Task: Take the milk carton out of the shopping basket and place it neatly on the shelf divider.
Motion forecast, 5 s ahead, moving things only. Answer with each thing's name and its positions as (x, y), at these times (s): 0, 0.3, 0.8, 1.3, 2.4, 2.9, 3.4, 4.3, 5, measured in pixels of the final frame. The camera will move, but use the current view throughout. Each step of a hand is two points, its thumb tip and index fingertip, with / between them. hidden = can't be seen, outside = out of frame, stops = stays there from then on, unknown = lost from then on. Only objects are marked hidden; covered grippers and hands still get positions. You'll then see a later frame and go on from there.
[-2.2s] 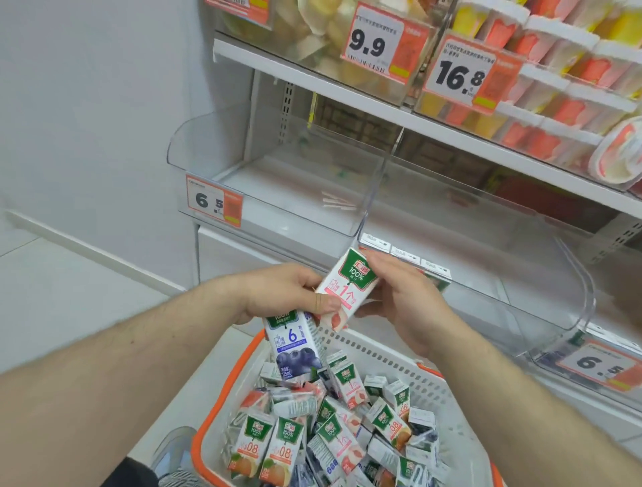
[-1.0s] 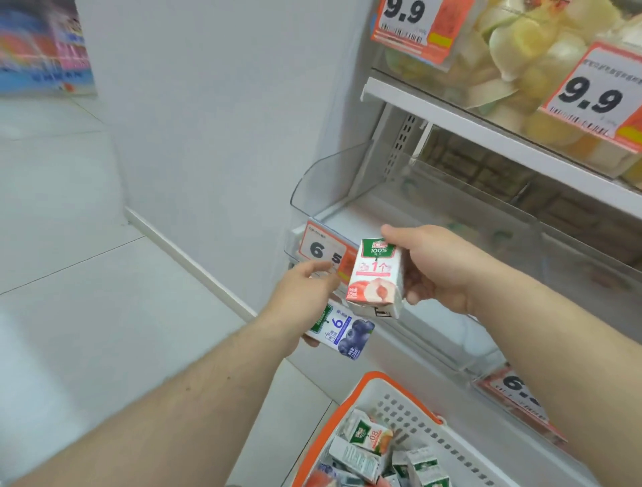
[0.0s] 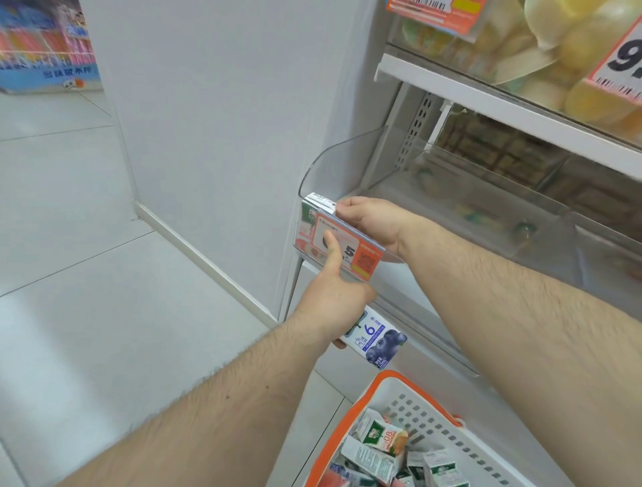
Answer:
purple grape juice carton: (372, 335) (368, 338) (459, 398) outside outside outside outside stops
left hand: (369, 293)/(327, 224) (366, 287)/(354, 246) (472, 296)/(470, 316) outside outside outside outside outside outside
right hand: (335, 211)/(326, 219) (333, 212)/(328, 220) (490, 375)/(472, 309) outside outside outside outside outside outside

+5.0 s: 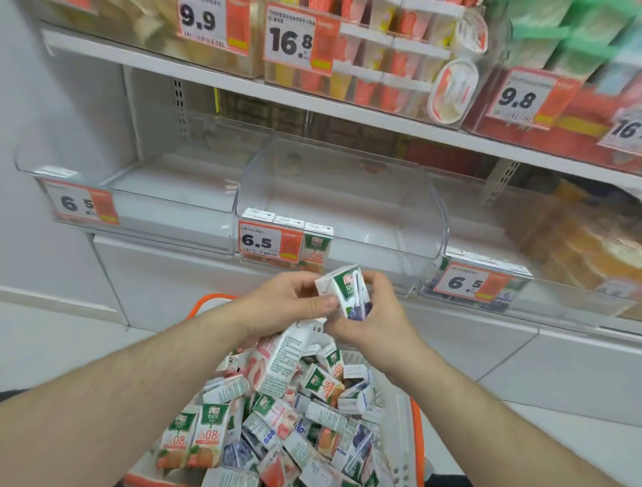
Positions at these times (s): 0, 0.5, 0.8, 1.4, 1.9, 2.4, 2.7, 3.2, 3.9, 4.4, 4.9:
purple grape juice carton: (347, 295) (374, 302) (401, 293) (458, 300) (572, 237) (534, 281) (529, 299) (529, 294) (532, 292) (532, 292) hidden
pink peach juice carton: (281, 356) (294, 343) (312, 357) (410, 365) (428, 320) (424, 324) (422, 327) (421, 321) (379, 310) (320, 266) (218, 213)
left hand: (344, 308)/(341, 295) (360, 303)/(362, 281) (395, 312)/(367, 299) (450, 315)/(451, 310) (462, 266)/(427, 225) (454, 264)/(432, 246) (455, 266)/(433, 247) (455, 262)/(434, 246) (396, 229)/(378, 229) (301, 292)/(307, 270) (192, 225)/(197, 200)
right hand: (322, 327)/(342, 283) (383, 284)/(329, 288) (413, 258)/(380, 277) (467, 272)/(469, 263) (564, 229)/(597, 216) (529, 261)/(524, 253) (533, 239)/(531, 269) (530, 233)/(526, 271) (394, 292)/(391, 271) (318, 272)/(318, 258) (224, 215)/(219, 178)

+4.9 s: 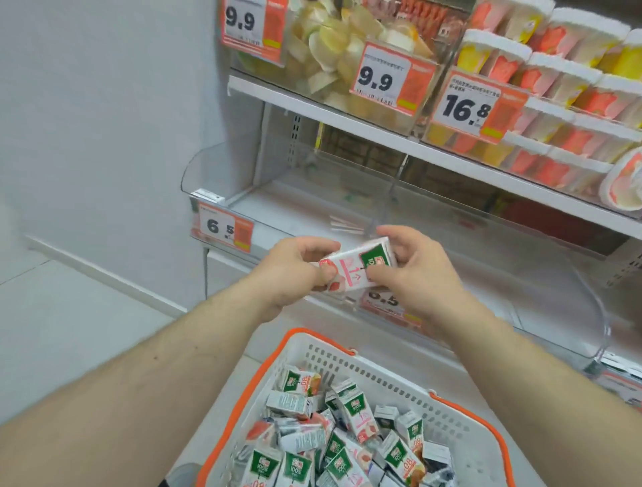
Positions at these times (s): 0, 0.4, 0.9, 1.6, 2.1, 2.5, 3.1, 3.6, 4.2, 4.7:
pink peach juice carton: (358, 266) (289, 191) (228, 215) (238, 210) stops
pink peach juice carton: (347, 470) (347, 470) (347, 470) (347, 470) (347, 470) (347, 470) (345, 475) (376, 439) (362, 308) (289, 194)
orange juice carton: (295, 471) (295, 471) (295, 471) (295, 471) (295, 471) (295, 471) (298, 484) (346, 386) (301, 258) (246, 238)
left hand: (331, 274)/(340, 250) (232, 217)/(207, 204) (272, 227)/(205, 219) (281, 214)/(217, 213) (261, 243)/(242, 242) (315, 334)/(307, 310) outside/(301, 455) (352, 388)/(352, 350) (318, 244)/(312, 247) (265, 231)/(251, 223)
right hand: (370, 273)/(370, 234) (293, 188)/(289, 175) (238, 216)/(237, 220) (273, 226)/(277, 239) (290, 234)/(282, 217) (350, 315)/(337, 313) outside/(359, 456) (373, 454)/(367, 423) (364, 284)/(352, 293) (283, 188)/(290, 182)

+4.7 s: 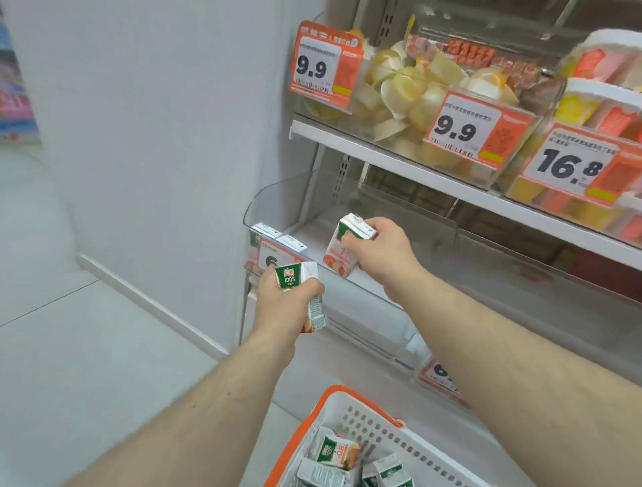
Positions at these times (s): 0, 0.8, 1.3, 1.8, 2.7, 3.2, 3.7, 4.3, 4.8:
pink peach juice carton: (348, 245) (312, 263) (313, 265) (312, 275) stops
orange juice carton: (301, 295) (307, 289) (303, 292) (410, 359) (625, 365) (578, 431) (576, 430) (571, 428) (568, 427)
left hand: (320, 285)/(305, 274) (333, 289)/(308, 250) (325, 290)/(309, 274) (431, 390)/(399, 295) (502, 390)/(499, 365) (494, 394)/(493, 350) (491, 391)/(490, 355) (499, 412)/(499, 385) outside
right hand: (342, 238)/(349, 231) (298, 237)/(287, 262) (304, 224)/(298, 263) (398, 332)/(389, 326) (598, 346)/(605, 340) (572, 398)/(540, 404) (502, 335)/(504, 399) (570, 393)/(569, 399) outside

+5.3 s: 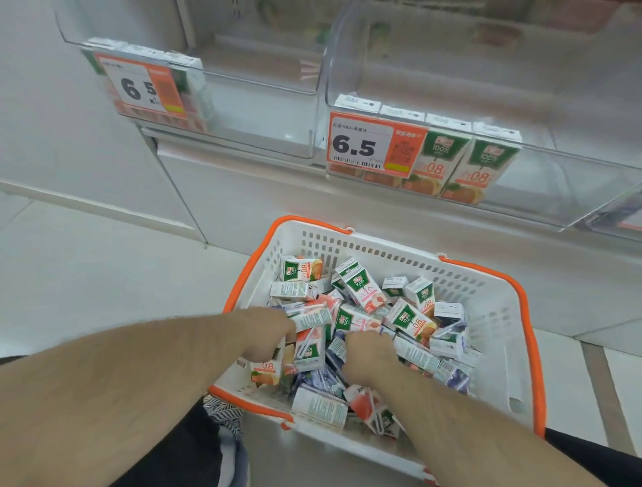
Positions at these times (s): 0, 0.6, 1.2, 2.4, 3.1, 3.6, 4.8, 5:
orange juice carton: (268, 362) (315, 211) (248, 272) (554, 290) (577, 232) (566, 233) hidden hidden
purple grape juice carton: (341, 355) (380, 256) (358, 183) outside outside outside outside outside
left hand: (269, 344)/(286, 333) (308, 177)/(334, 173) (338, 183)/(346, 249) outside/(640, 188) outside outside outside outside
right hand: (351, 361)/(351, 354) (383, 249)/(382, 242) (393, 161)/(371, 141) (636, 157)/outside outside outside outside outside

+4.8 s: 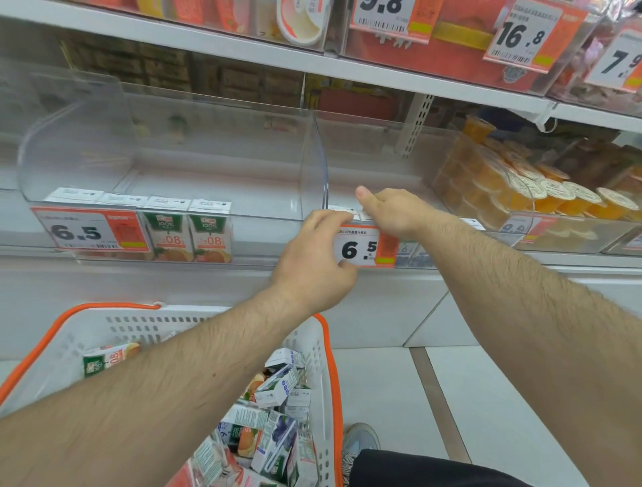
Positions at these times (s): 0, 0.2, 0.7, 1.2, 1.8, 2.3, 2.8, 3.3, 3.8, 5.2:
orange juice carton: hidden hidden (260, 303) (164, 264) (240, 148) (252, 234) (256, 231) stops
purple grape juice carton: hidden hidden hidden (266, 388) (266, 388) (266, 388) (266, 388) (264, 390) (263, 393) (123, 274)
pink peach juice carton: (104, 421) (104, 421) (104, 421) (104, 421) (104, 421) (104, 421) (104, 421) (110, 412) (117, 402) outside
left hand: (342, 256)/(349, 208) (325, 246)/(325, 212) (279, 218)/(266, 191) (111, 189)/(134, 207) (141, 237)/(139, 179) (157, 233)/(160, 182) (143, 289)/(162, 235) (143, 429)/(139, 388) (125, 406)/(128, 393) (99, 299)/(117, 278)
right hand: (357, 186)/(366, 212) (336, 179)/(347, 207) (343, 155)/(347, 198) (134, 285)/(134, 252) (223, 156)/(227, 118) (257, 215)/(239, 227) (174, 192)/(206, 199) (241, 407)/(257, 366) (256, 379)/(263, 391) (103, 279)/(114, 247)

